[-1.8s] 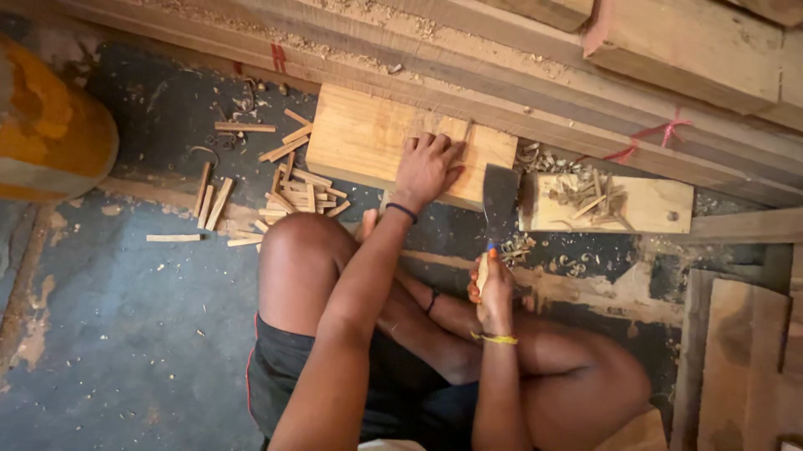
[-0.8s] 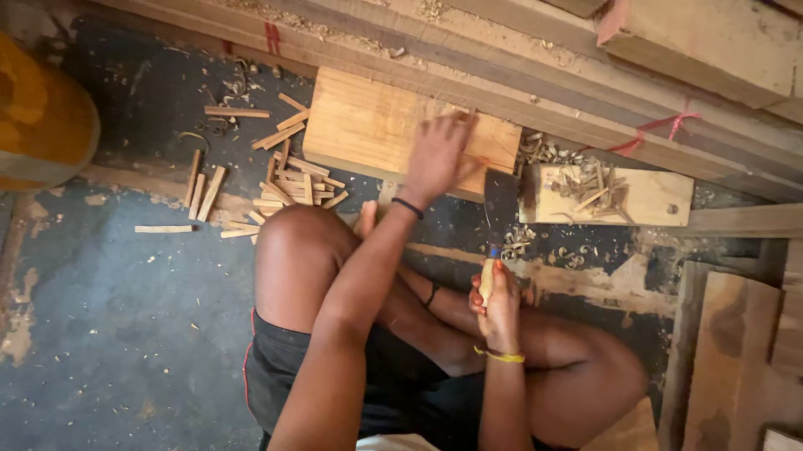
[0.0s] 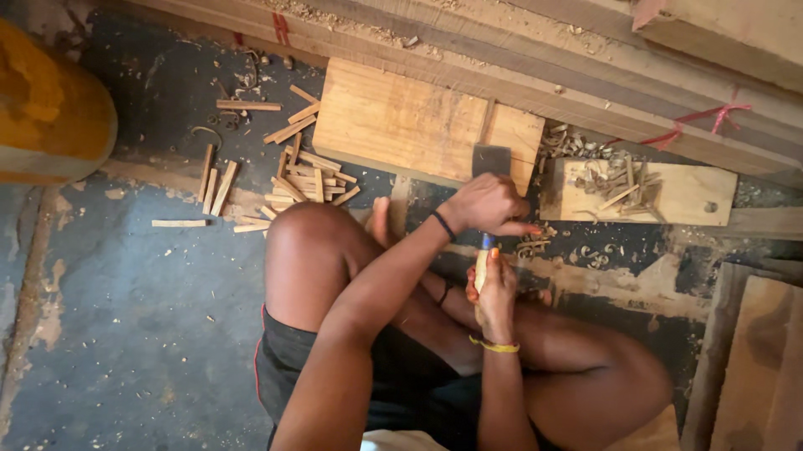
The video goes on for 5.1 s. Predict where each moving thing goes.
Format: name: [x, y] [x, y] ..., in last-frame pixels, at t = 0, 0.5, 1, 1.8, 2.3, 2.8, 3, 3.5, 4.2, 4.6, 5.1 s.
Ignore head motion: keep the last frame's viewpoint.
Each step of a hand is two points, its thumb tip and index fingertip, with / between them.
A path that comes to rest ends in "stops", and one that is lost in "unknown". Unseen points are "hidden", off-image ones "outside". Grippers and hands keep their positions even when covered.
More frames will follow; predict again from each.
wide metal scraper with pale handle and blue collar: [488, 220] [486, 220] [487, 221] [477, 206] [480, 204] [479, 177] [482, 154] [494, 165] [507, 234] [499, 221] [497, 218]
left hand: [535, 235]/[502, 216] [533, 230]/[500, 215] [533, 223]/[503, 213] [521, 205]/[495, 199] [519, 194]/[504, 193] [521, 170]/[496, 167] [525, 149]/[516, 148] [543, 179]/[521, 171] [546, 232]/[527, 223] [535, 217]/[539, 213] [534, 212]/[532, 208]
right hand: [497, 251]/[476, 257] [495, 249]/[475, 255] [495, 249]/[474, 253] [481, 235]/[465, 253] [483, 230]/[468, 244] [479, 203]/[464, 218] [482, 179]/[469, 201] [504, 193]/[482, 205] [519, 261]/[498, 268] [511, 250]/[491, 257] [508, 248]/[489, 255]

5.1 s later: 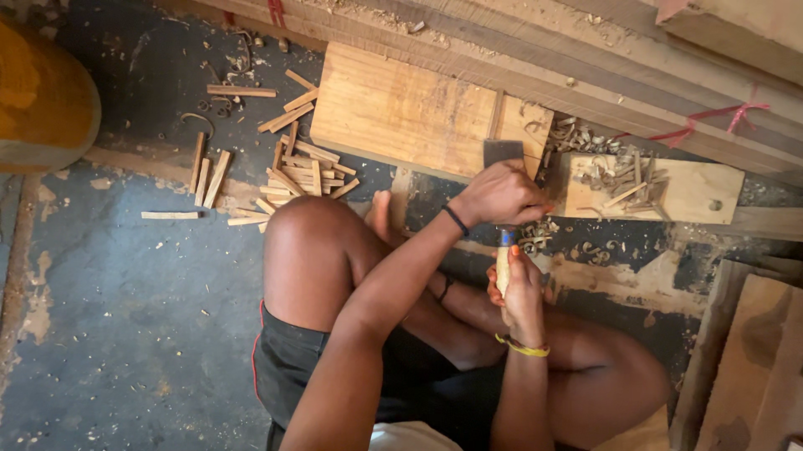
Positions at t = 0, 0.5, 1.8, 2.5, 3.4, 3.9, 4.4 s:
wide metal scraper with pale handle and blue collar: [506, 217] [498, 212] [488, 193] [491, 164] [518, 218] [516, 215] [511, 215]
left hand: [546, 213]/[543, 208] [542, 205]/[520, 202] [524, 188]/[517, 185] [533, 167]/[527, 163] [564, 224]/[544, 220] [565, 217]/[529, 212] [554, 211]/[550, 209]
right hand: [517, 248]/[496, 254] [507, 242]/[487, 252] [491, 221]/[473, 236] [493, 191]/[476, 208] [528, 247]/[509, 259] [528, 244]/[507, 253] [516, 243]/[499, 256]

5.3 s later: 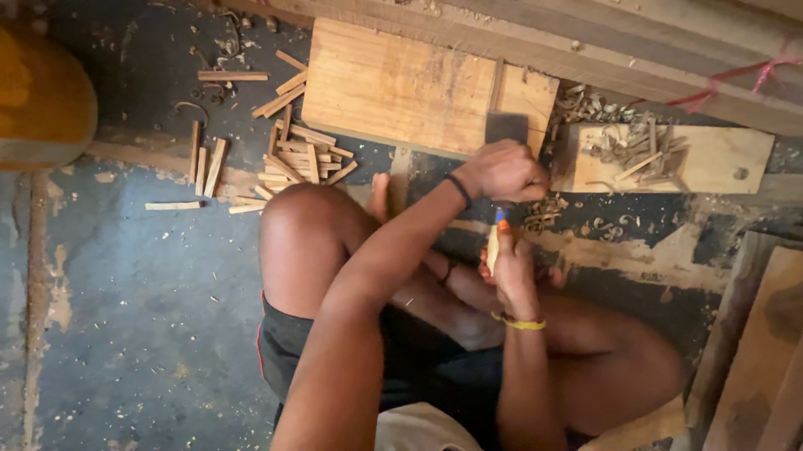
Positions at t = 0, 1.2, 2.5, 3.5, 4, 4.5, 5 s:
wide metal scraper with pale handle and blue collar: [503, 195] [503, 149] [501, 187] [508, 147] [530, 182] [522, 199] [518, 200]
thin short wooden strip: [497, 88] [497, 88] [497, 88] [493, 107] [491, 114] [499, 112] [499, 104]
left hand: [543, 191]/[535, 192] [543, 143]/[527, 141] [548, 189]/[529, 185] [559, 138]/[544, 135] [496, 128]/[499, 97] [498, 124]/[495, 101] [498, 120]/[490, 96]
right hand: [505, 221]/[492, 241] [503, 176]/[484, 197] [504, 215]/[485, 233] [509, 172]/[491, 187] [527, 206]/[507, 215] [506, 224]/[501, 232] [509, 237]/[498, 237]

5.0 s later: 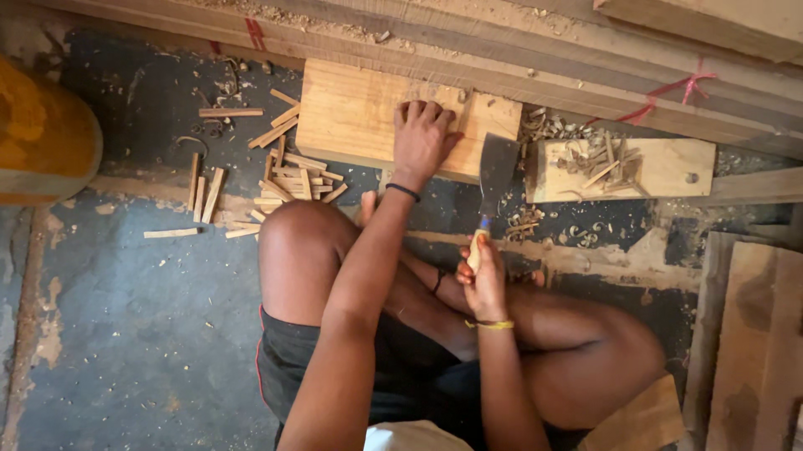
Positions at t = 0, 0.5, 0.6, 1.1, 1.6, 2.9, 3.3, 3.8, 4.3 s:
wide metal scraper with pale handle and blue collar: [488, 205] [480, 207] [478, 206] [472, 204] [464, 197] [488, 157] [526, 196] [510, 203] [485, 201]
thin short wooden strip: [460, 120] [465, 111] [465, 111] [465, 111] [465, 111] [465, 111] [465, 111] [468, 112] [467, 102]
left hand: [461, 135]/[452, 115] [524, 211]/[528, 175] [525, 215]/[521, 189] [517, 205]/[492, 197] [503, 186]/[494, 186] [505, 168]/[497, 158] [465, 142]/[458, 113] [475, 135]/[467, 93] [524, 198]/[522, 171]
right hand: [484, 239]/[475, 240] [489, 242]/[469, 248] [487, 243]/[468, 246] [487, 239]/[464, 247] [471, 228]/[450, 243] [501, 188]/[477, 198] [528, 227]/[504, 234] [517, 233]/[495, 244] [498, 233]/[477, 244]

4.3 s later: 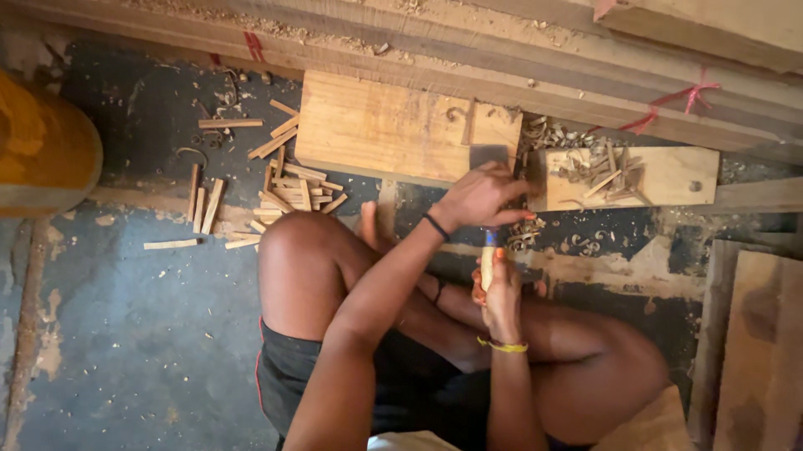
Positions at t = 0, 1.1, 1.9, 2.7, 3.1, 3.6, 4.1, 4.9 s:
wide metal scraper with pale handle and blue collar: [489, 218] [475, 199] [480, 164] [502, 213] [506, 219] [508, 217] [489, 212] [485, 209]
left hand: [529, 217]/[527, 189] [518, 187]/[495, 183] [521, 153]/[512, 147] [472, 152]/[468, 130] [471, 144]/[460, 121] [521, 186]/[521, 138] [532, 212]/[504, 202] [525, 199]/[499, 195]
right hand: [503, 251]/[481, 260] [480, 230]/[460, 245] [490, 188]/[467, 202] [505, 242]/[491, 254] [510, 246]/[492, 257] [518, 246]/[495, 255] [505, 246]/[483, 256] [499, 243]/[479, 253]

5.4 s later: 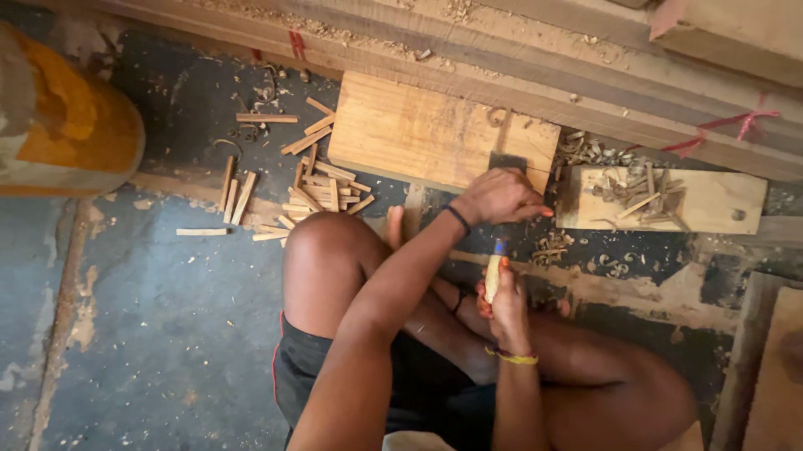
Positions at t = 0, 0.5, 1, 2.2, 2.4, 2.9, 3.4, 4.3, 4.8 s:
wide metal scraper with pale handle and blue collar: [502, 227] [500, 210] [499, 194] [533, 227] [518, 238] [524, 238] [513, 237] [501, 229] [505, 214]
thin short wooden strip: [503, 134] [503, 134] hidden [499, 152] [501, 149] [501, 146] [505, 137] stops
left hand: [547, 215]/[529, 212] [539, 199]/[524, 196] [543, 187]/[523, 180] [499, 179]/[502, 150] [500, 175]/[501, 152] [512, 171]/[505, 128] [560, 246]/[566, 213] [542, 216]/[531, 209] [546, 199]/[536, 193]
right hand: [508, 260]/[486, 271] [500, 246]/[481, 265] [500, 227]/[477, 243] [538, 259]/[511, 268] [522, 271]/[500, 278] [530, 269]/[507, 279] [520, 270]/[498, 280] [505, 262]/[485, 273] [508, 244]/[487, 263]

